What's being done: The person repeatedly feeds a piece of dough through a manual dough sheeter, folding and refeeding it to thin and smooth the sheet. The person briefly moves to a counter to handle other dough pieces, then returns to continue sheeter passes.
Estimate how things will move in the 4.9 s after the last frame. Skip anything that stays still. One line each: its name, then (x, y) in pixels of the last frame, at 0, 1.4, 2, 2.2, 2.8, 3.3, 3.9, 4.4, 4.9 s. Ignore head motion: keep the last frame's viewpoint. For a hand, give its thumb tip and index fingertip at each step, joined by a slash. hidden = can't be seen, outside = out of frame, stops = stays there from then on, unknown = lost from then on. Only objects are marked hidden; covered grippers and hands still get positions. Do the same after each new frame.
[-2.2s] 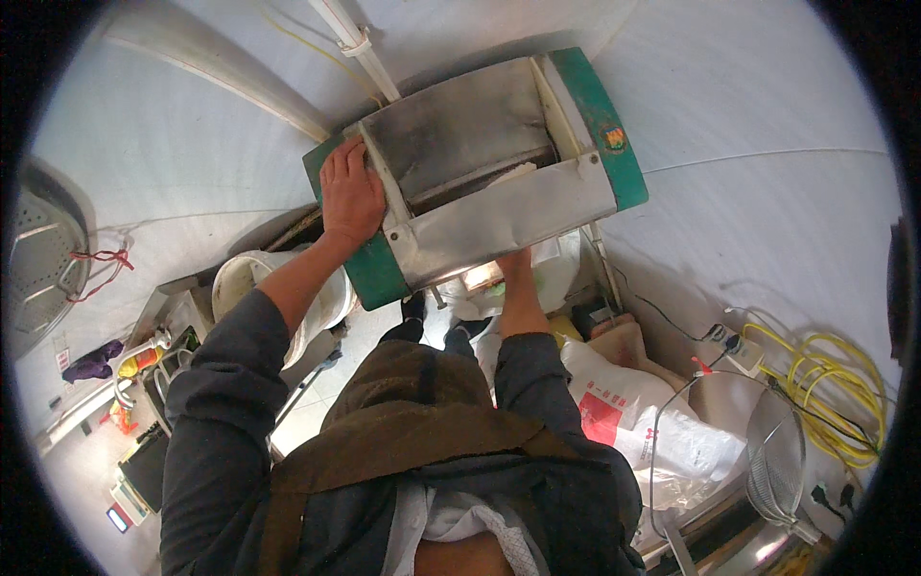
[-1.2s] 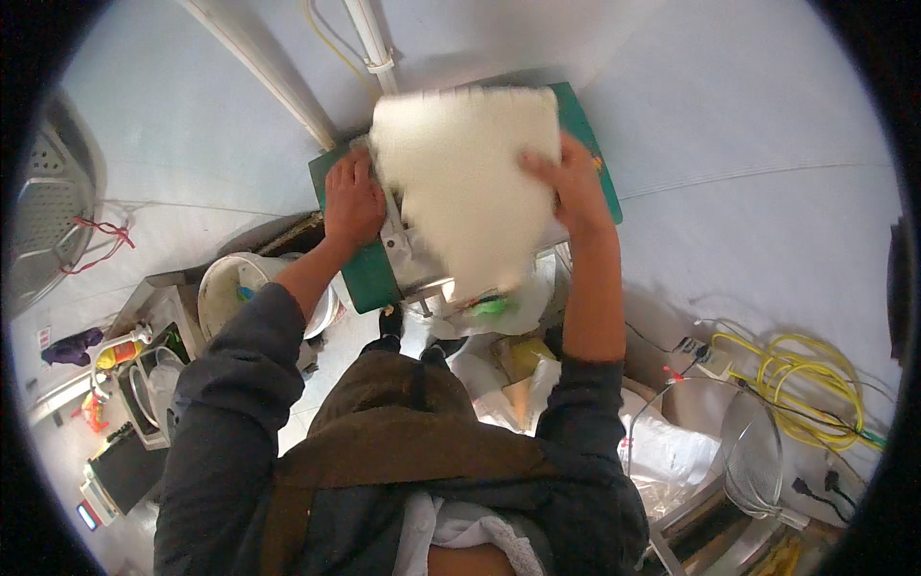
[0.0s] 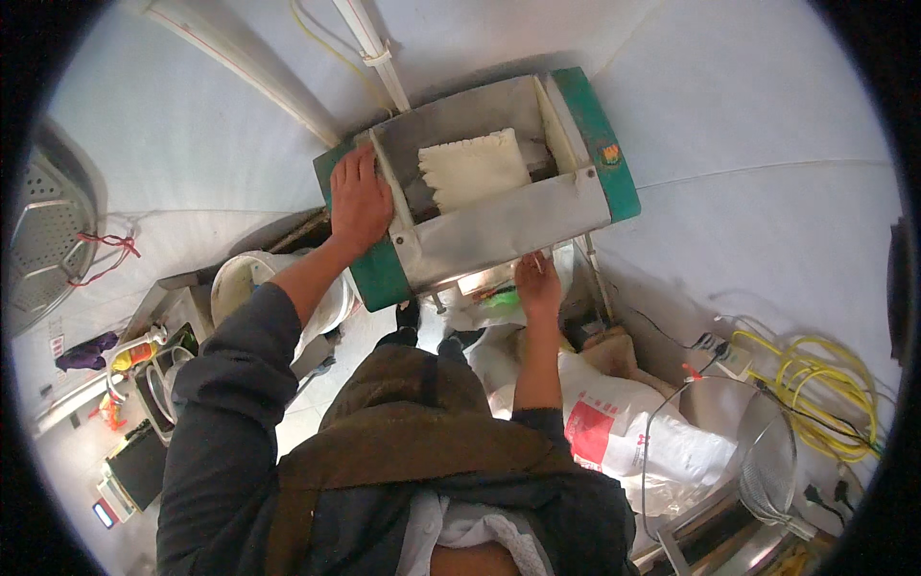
flat dough sheet: (473, 170) (517, 321) (453, 135) (446, 158) (453, 182) (482, 194) (489, 287) (525, 271) (488, 135)
right hand: (551, 257)/(538, 252) (526, 314)/(536, 308) (477, 123)/(489, 113) (469, 155)/(474, 141) (534, 289)/(518, 293) (493, 231)/(483, 221) (510, 262)/(502, 263) (555, 271)/(555, 226) (499, 129)/(508, 120)

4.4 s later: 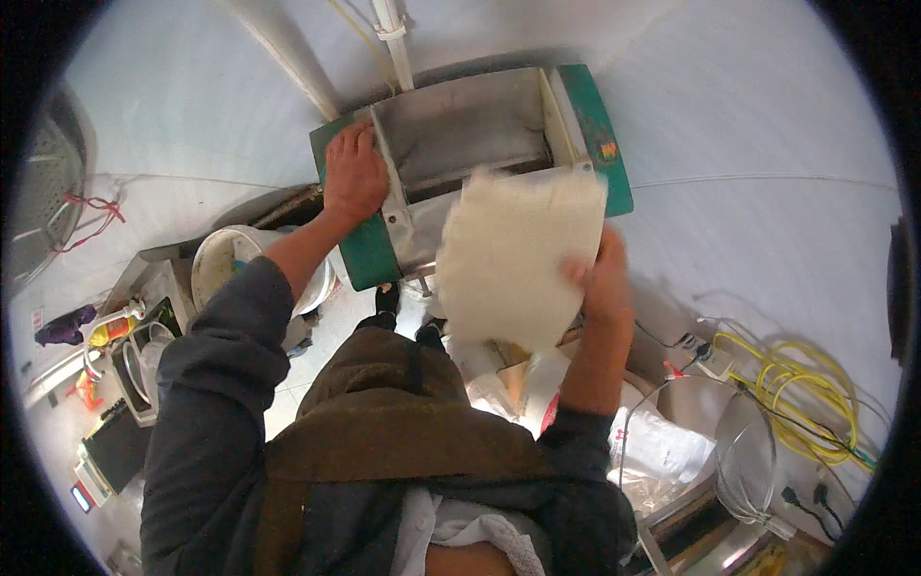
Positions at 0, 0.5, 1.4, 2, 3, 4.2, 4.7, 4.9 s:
flat dough sheet: (518, 259) (488, 124) (505, 153) (508, 172) (496, 371) (365, 471) (311, 477) (287, 481)
left hand: (374, 153)/(372, 129) (377, 155)/(373, 127) (377, 152)/(374, 125) (375, 154)/(372, 129) (366, 136)/(365, 113) (402, 347)/(399, 344) (440, 357)/(441, 351) (458, 402)/(453, 397)
right hand: (551, 260)/(552, 217) (502, 117)/(511, 110) (533, 240)/(518, 230) (537, 211)/(522, 194) (503, 369)/(513, 368) (353, 474)/(345, 477) (305, 481)/(302, 475) (285, 491)/(281, 484)

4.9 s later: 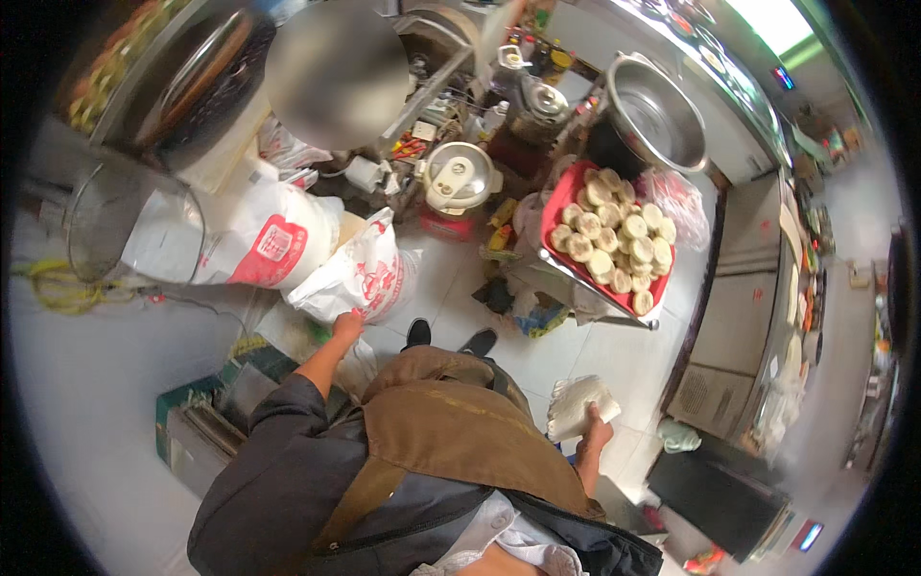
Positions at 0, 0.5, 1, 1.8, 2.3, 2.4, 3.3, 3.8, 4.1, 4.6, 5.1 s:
flat dough sheet: (580, 405) (623, 396) (683, 397) (807, 345) (785, 331) stops
lump of folded dough: hidden hidden (798, 301) (798, 301) (798, 301) (798, 301) (797, 302) (803, 315) (799, 309) (799, 309) (821, 328)
left hand: (364, 319)/(365, 326) (481, 298)/(483, 300) (650, 335)/(650, 338) (745, 285)/(743, 287) (774, 272)/(771, 274) (782, 276)/(780, 278) (796, 299)/(787, 289) (789, 313)/(795, 311) (792, 305)/(790, 299) (792, 302)/(789, 301) (817, 315)/(815, 316)
right hand: (592, 403)/(595, 403) (632, 396)/(627, 399) (691, 393)/(685, 398) (800, 344)/(803, 350) (783, 328)/(785, 329) (781, 329)/(784, 333) (773, 325)/(778, 332) (775, 325)/(779, 331) (774, 325)/(778, 332) (776, 325)/(780, 329) (795, 350)/(796, 354)

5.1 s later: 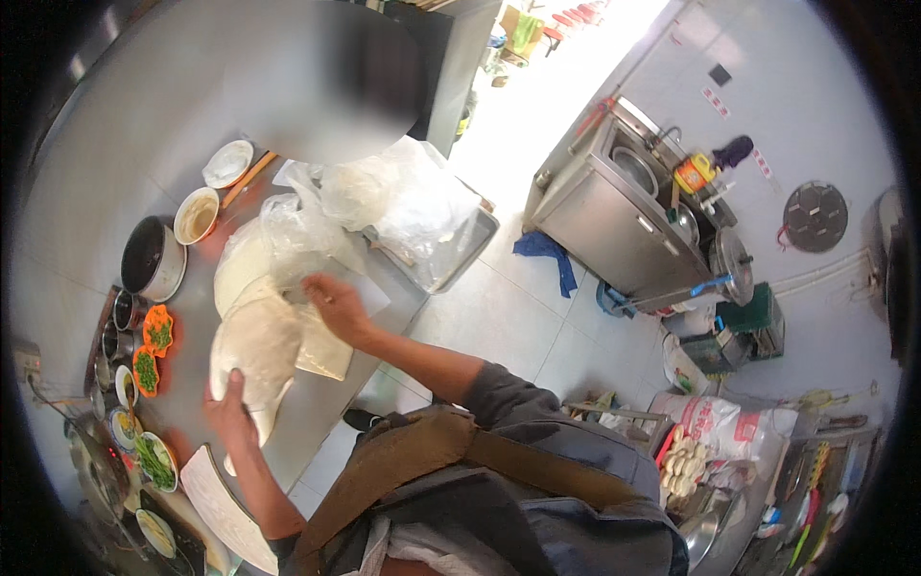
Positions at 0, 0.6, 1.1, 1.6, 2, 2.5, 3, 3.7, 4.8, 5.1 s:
lump of folded dough: (256, 350) (572, 298) (672, 295) (728, 266) (753, 292) (777, 331) (789, 355) (783, 359) (806, 315) (800, 322)
left hand: (231, 371)/(219, 359) (541, 292)/(539, 266) (658, 268)/(649, 270) (717, 261)/(710, 268) (750, 281)/(741, 289) (775, 321)/(768, 325) (786, 359)/(779, 364) (778, 351)/(771, 355) (803, 306)/(798, 306) (800, 317)/(795, 316)
right hand: (310, 296)/(305, 284) (576, 317)/(600, 276) (653, 317)/(683, 301) (704, 286)/(720, 275) (732, 324)/(743, 316) (755, 351)/(762, 343) (777, 371)/(792, 355) (768, 370)/(773, 368) (762, 394)/(759, 398) (762, 395)/(758, 400)

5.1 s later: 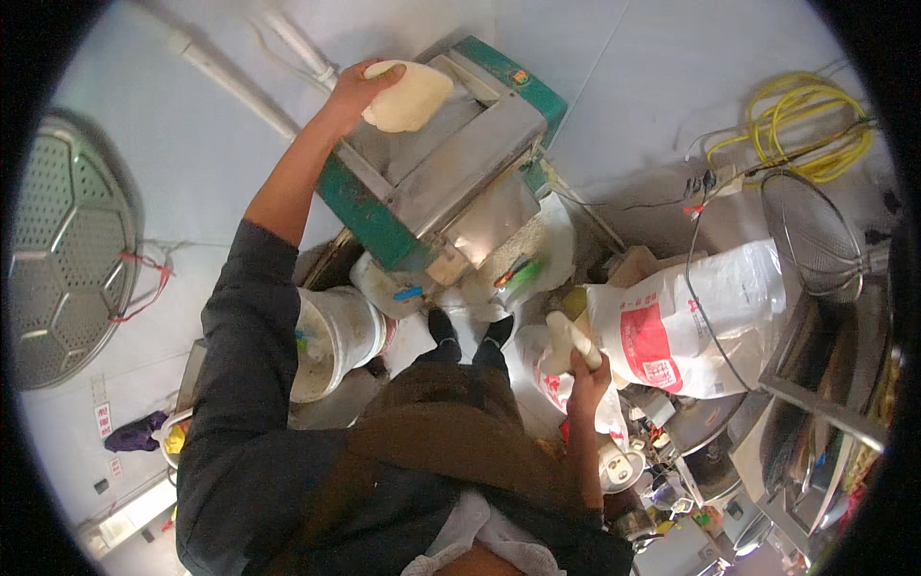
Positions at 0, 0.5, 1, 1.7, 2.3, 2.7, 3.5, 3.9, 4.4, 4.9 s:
lump of folded dough: (407, 96) (419, 112) (433, 127) (432, 138) hidden hidden hidden hidden hidden (473, 203)
small dough piece: (568, 343) (572, 342) (561, 317) (418, 89) (418, 120) (418, 120) (429, 113) (422, 127) hidden hidden
left hand: (401, 66)/(403, 65) (415, 87)/(403, 78) (436, 113)/(423, 90) (360, 166)/(355, 159) (353, 173)/(349, 164) (351, 171)/(346, 161) (414, 125)/(400, 116) (421, 144)/(404, 147) (376, 168)/(372, 158) (371, 166)/(369, 157)
right hand: (577, 350)/(584, 346) (579, 349)/(586, 345) (569, 322)/(577, 316) (418, 110)/(420, 91) (514, 199)/(501, 199) (499, 191)/(487, 183) (502, 183)/(496, 173) (495, 186)/(480, 183) (487, 181)/(471, 178) (490, 185)/(472, 186)

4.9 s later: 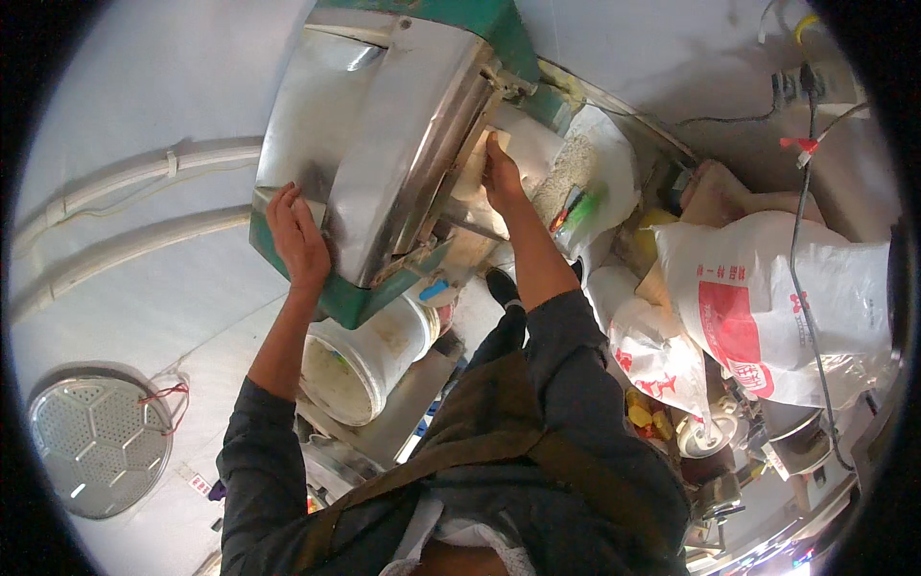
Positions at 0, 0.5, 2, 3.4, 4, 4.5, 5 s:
lump of folded dough: (478, 163) (494, 173) (543, 272) (452, 380) (439, 361) (411, 418) (435, 461)
left hand: (300, 201)/(299, 187) (301, 200)/(299, 188) (317, 204)/(304, 186) (385, 355)/(404, 317) (371, 338)/(394, 302) (376, 428)/(390, 425) (386, 492)/(412, 517)
right hand: (493, 133)/(472, 140) (485, 161)/(506, 155) (564, 304)/(580, 251) (512, 395)/(536, 344) (467, 320)/(489, 286) (532, 374)/(546, 324) (456, 399)/(454, 373)

